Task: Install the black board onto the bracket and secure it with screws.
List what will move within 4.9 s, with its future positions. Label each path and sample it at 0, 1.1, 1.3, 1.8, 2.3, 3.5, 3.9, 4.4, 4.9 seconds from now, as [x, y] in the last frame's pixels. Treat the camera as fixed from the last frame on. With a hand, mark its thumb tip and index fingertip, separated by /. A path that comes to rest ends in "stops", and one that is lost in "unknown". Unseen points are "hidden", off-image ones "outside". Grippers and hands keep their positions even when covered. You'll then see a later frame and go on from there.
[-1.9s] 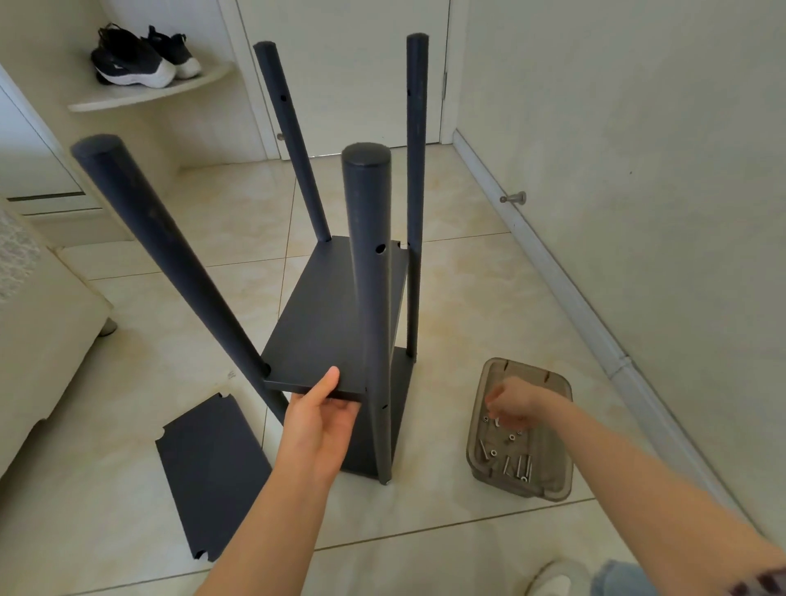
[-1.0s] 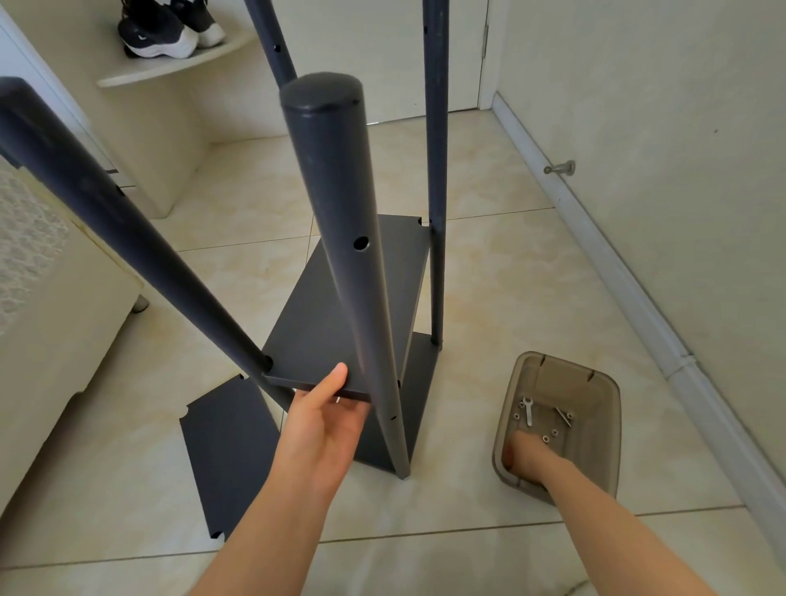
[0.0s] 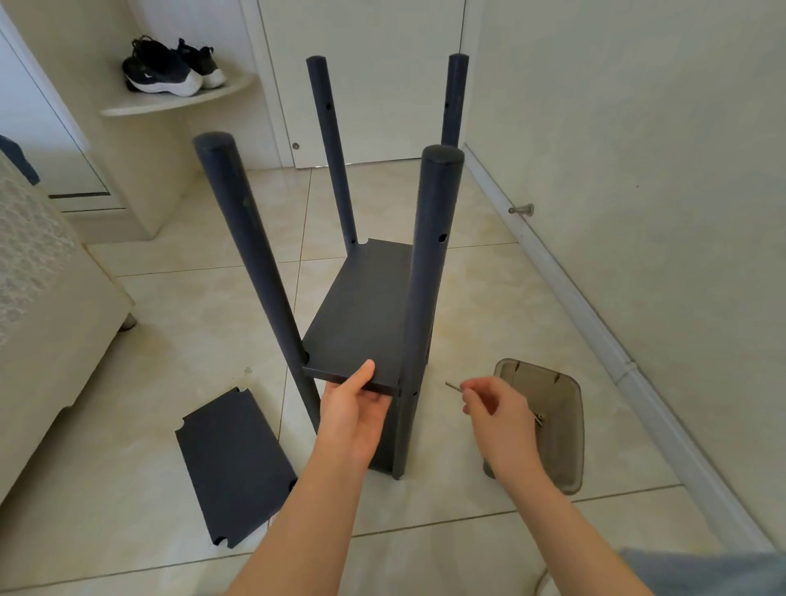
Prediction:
silver screw: [454, 387] [422, 403] [421, 400] [416, 402] [412, 402] [417, 397] [411, 396] stops
right hand: [468, 391]/[462, 385] [433, 416]/[428, 408] [432, 414]/[426, 406] [419, 418]/[416, 411] [416, 411]/[409, 403] [417, 400]/[416, 399] [404, 395]/[415, 352] [399, 395]/[405, 339] [407, 401]/[401, 367]

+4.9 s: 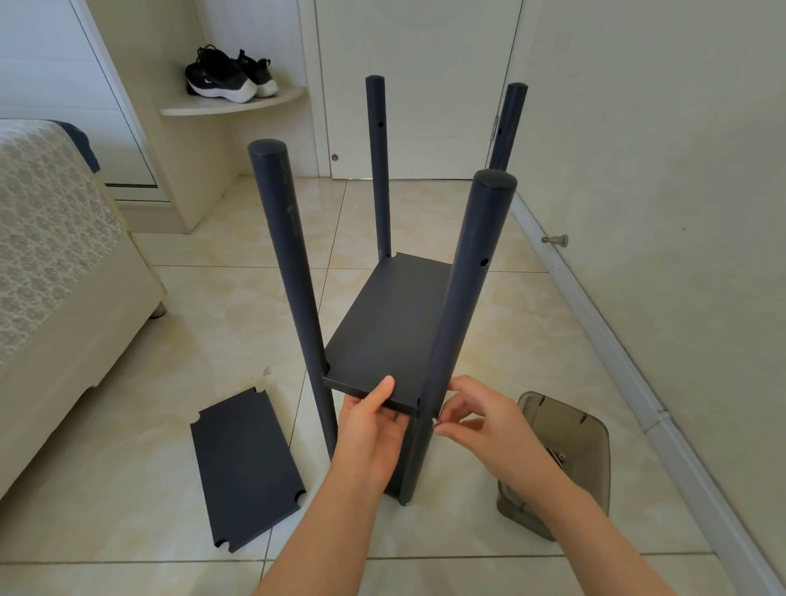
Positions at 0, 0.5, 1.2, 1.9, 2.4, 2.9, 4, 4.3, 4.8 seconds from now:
black notched shelf board: [394, 329] [394, 326] [395, 328] [392, 328] [394, 332] [397, 332] [411, 334] [410, 336] [401, 339]
right hand: [432, 423]/[431, 387] [427, 415]/[431, 398] [431, 419]/[442, 415] [426, 425]/[408, 379] [424, 426]/[409, 380] [497, 409]/[487, 378] [528, 481]/[521, 475] [528, 474]/[523, 480] [524, 441]/[523, 452]

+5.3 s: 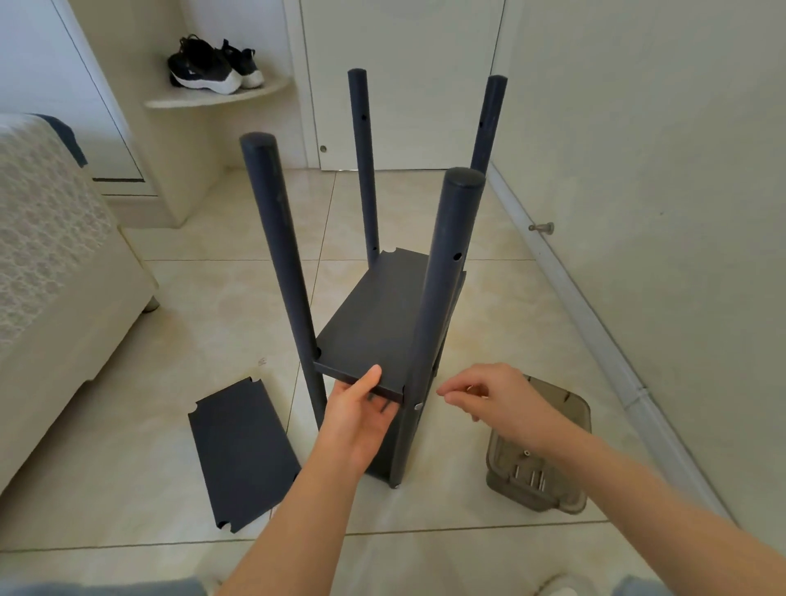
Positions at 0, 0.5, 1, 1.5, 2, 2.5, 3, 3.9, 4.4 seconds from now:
black four-legged shelf frame: [432, 320] [432, 320] [427, 315] [385, 285] [281, 319] [268, 363] [263, 377] [274, 382] [287, 379]
black notched shelf board: [384, 320] [383, 320] [378, 314] [362, 302] [307, 291] [275, 353] [272, 378] [268, 394] [268, 394]
silver screw: [419, 407] [419, 407] [415, 402] [399, 377] hidden hidden hidden hidden [287, 441]
left hand: [385, 369]/[377, 350] [384, 367]/[376, 348] [382, 365]/[372, 346] [363, 348]/[364, 339] [320, 348]/[329, 335] [294, 409]/[305, 392] [295, 440]/[297, 424] [279, 462]/[311, 467] [249, 432]/[247, 440]
right hand: [446, 394]/[435, 390] [443, 386]/[425, 374] [410, 394]/[406, 352] [394, 372]/[373, 350] [339, 346]/[314, 335] [299, 406]/[288, 412] [293, 431]/[288, 439] [281, 438]/[263, 423] [276, 439]/[277, 397]

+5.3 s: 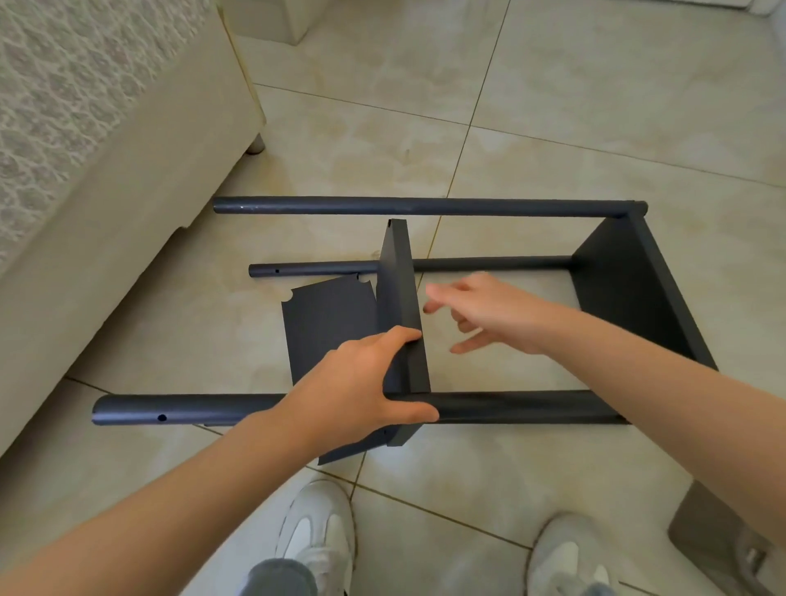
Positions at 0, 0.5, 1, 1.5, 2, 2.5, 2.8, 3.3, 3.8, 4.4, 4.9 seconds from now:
black four-legged shelf frame: [436, 320] [432, 318] [429, 307] [432, 303] [428, 303] [429, 305] [425, 299] [436, 299] stops
black notched shelf board: [403, 313] [403, 298] [400, 293] [398, 290] stops
left hand: [443, 413]/[430, 326] [439, 414]/[427, 325] [423, 404]/[422, 304] [421, 403]/[418, 304] [416, 400]/[412, 302] [412, 397]/[415, 306] [412, 394]/[418, 304] [411, 404]/[424, 314] [415, 401]/[427, 310] [412, 394]/[424, 313] [416, 392]/[422, 312]
right hand: [421, 289]/[424, 311] [390, 304]/[394, 296] [382, 275]/[389, 288] [432, 212]/[424, 170] [423, 200]/[418, 198] [429, 220]/[426, 194] [444, 303]/[422, 308] [413, 356]/[414, 380] [389, 283]/[394, 302] [424, 334]/[402, 337] [415, 337]/[410, 345]

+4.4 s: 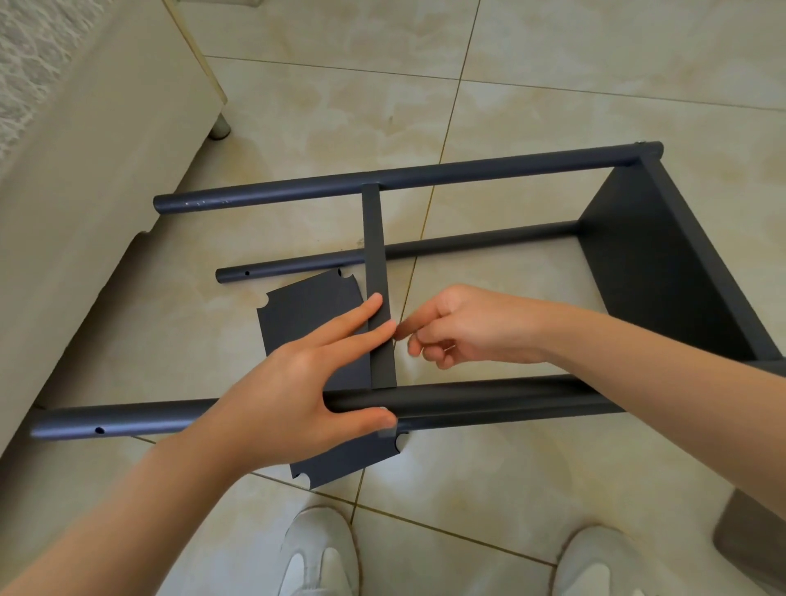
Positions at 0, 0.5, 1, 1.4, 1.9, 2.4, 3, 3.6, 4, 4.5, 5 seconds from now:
right hand: [416, 339]/[392, 343] [404, 348]/[398, 359] [412, 356]/[393, 351] [393, 374]/[389, 378] [388, 381]/[383, 390] [391, 388]/[383, 397] [395, 390]/[387, 401] [389, 391]/[385, 403] [394, 392]/[375, 398] [391, 388]/[393, 398] [395, 389]/[393, 398]

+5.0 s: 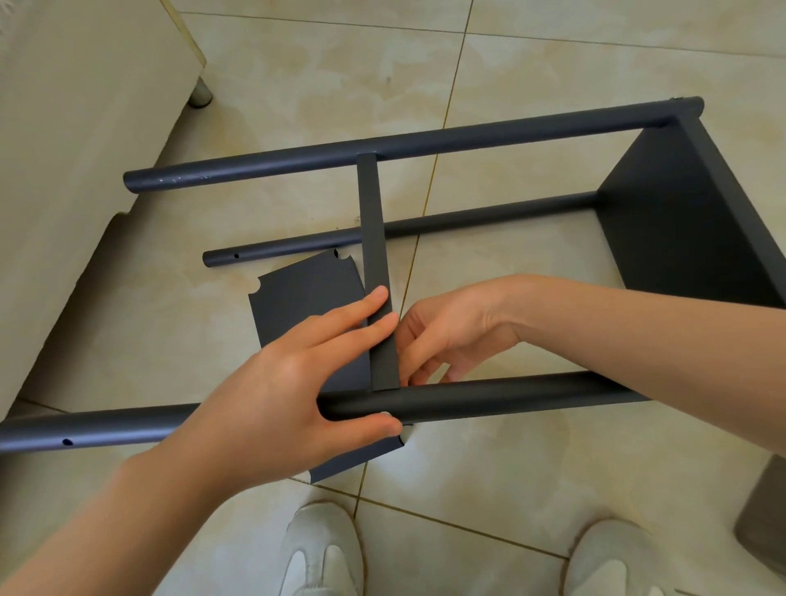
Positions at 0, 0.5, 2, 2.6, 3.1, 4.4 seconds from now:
left hand: [400, 440]/[408, 315] [398, 426]/[396, 316] stops
right hand: [396, 386]/[393, 397] [393, 387]/[396, 398] [387, 382]/[377, 395] [384, 391]/[374, 403] [387, 390]/[378, 403] [389, 386]/[382, 399]

